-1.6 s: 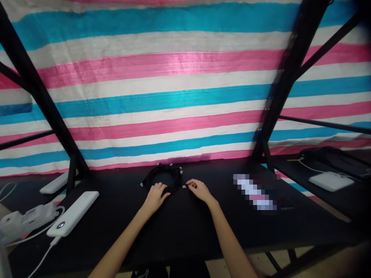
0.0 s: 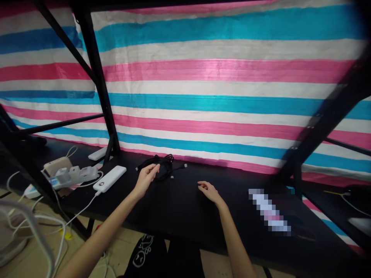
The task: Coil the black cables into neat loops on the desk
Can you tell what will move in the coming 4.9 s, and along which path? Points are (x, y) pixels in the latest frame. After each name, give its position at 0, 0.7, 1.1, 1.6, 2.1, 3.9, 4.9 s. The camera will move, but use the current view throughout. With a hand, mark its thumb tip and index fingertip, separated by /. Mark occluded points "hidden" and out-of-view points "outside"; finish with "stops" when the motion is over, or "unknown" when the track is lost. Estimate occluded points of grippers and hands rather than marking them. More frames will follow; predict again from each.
black cable with silver plugs: (161, 167) (167, 214) (178, 228) (178, 234) (179, 242) outside (202, 220)
left hand: (160, 166)/(157, 175) (154, 194)/(141, 208) (166, 213)/(162, 194) (163, 211)/(173, 199) (156, 208)/(163, 201) (124, 185)/(126, 183) (154, 198)/(152, 207)
right hand: (198, 186)/(196, 184) (186, 211)/(184, 215) (199, 207)/(189, 221) (195, 220)/(184, 236) (204, 220)/(194, 231) outside (244, 228)/(244, 221)

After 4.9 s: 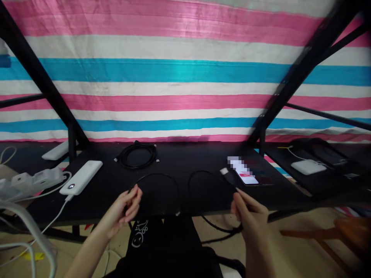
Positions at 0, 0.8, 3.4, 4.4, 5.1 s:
black cable with silver plugs: (194, 197) (190, 196) (190, 227) (180, 232) (193, 189)
left hand: (141, 188)/(140, 198) (166, 177)/(172, 191) (102, 156)/(106, 159) (145, 188)/(146, 178) (171, 176)/(175, 175)
right hand: (232, 193)/(231, 187) (213, 184)/(204, 184) unknown

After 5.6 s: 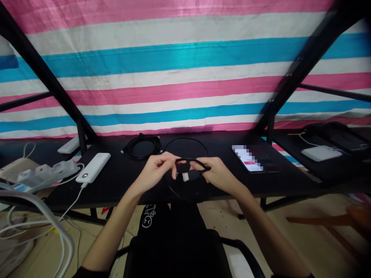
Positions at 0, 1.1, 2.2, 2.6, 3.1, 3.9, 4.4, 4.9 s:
black cable with silver plugs: (187, 170) (167, 147) (170, 137) (179, 145) (178, 138) (205, 149) (199, 148) (176, 152)
left hand: (173, 154)/(178, 171) (153, 124)/(153, 121) (96, 119)/(104, 123) (128, 142)/(129, 146) (161, 172)/(159, 171) (146, 169)/(155, 165) (148, 165)/(149, 163) (162, 144)/(165, 144)
right hand: (192, 164)/(191, 171) (181, 127)/(177, 109) (172, 140)/(181, 139) (188, 111)/(192, 116) (195, 94)/(196, 98) (228, 76)/(228, 80) (244, 75)/(238, 82) (177, 150)/(173, 149)

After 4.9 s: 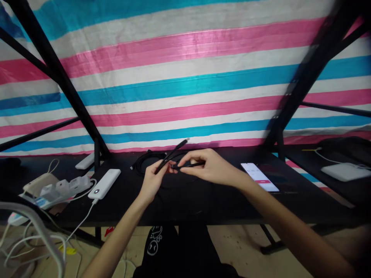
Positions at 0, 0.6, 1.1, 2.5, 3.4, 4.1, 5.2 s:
black cable with silver plugs: (183, 171) (175, 163) (178, 172) (202, 202) (191, 180) (202, 186) (188, 169)
left hand: (169, 163)/(172, 163) (163, 164)/(171, 158) (152, 156)/(154, 151) (192, 224)/(178, 164) (180, 162)/(175, 170) (184, 175)/(184, 174) (166, 144)/(169, 154)
right hand: (183, 170)/(180, 168) (195, 186)/(200, 163) (198, 199)/(202, 159) (205, 167)/(205, 166) (197, 188)/(198, 160) (208, 161)/(211, 162) (199, 169)/(198, 154)

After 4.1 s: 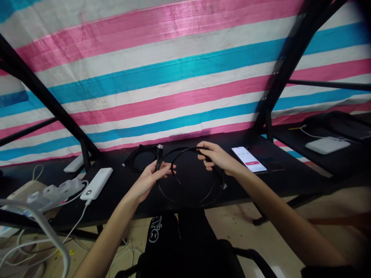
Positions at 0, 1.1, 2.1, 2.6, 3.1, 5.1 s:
black cable with silver plugs: (190, 175) (174, 160) (154, 159) (199, 143) (166, 153) (217, 156)
left hand: (171, 166)/(172, 165) (147, 137)/(153, 146) (103, 133)/(115, 142) (49, 150)/(65, 157) (136, 133)/(140, 145) (90, 145)/(94, 154)
right hand: (195, 149)/(198, 150) (185, 158)/(185, 143) (170, 144)/(169, 150) (248, 120)/(244, 123) (165, 129)/(161, 130) (304, 131)/(294, 141)

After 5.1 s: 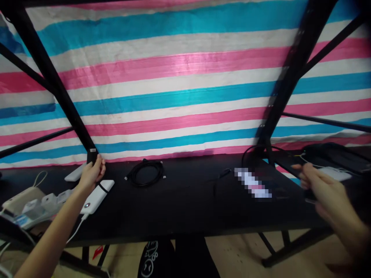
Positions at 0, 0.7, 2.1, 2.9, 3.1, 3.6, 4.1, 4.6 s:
black cable with silver plugs: (223, 178) (212, 174) (189, 192) (194, 188) (197, 192) (192, 199) (183, 187) (191, 175)
left hand: (103, 155)/(105, 164) (131, 182)/(128, 176) (188, 188)/(186, 197) (147, 203)/(122, 190) (146, 199)/(148, 194) (185, 197)/(192, 200) (163, 169)/(159, 179) (182, 176)/(175, 173)
right hand: (301, 161)/(294, 169) (267, 160)/(262, 162) (189, 194)/(189, 178) (213, 175)/(211, 172) (221, 176)/(216, 173) (187, 193)/(186, 183) (202, 171)/(210, 187) (205, 163)/(204, 168)

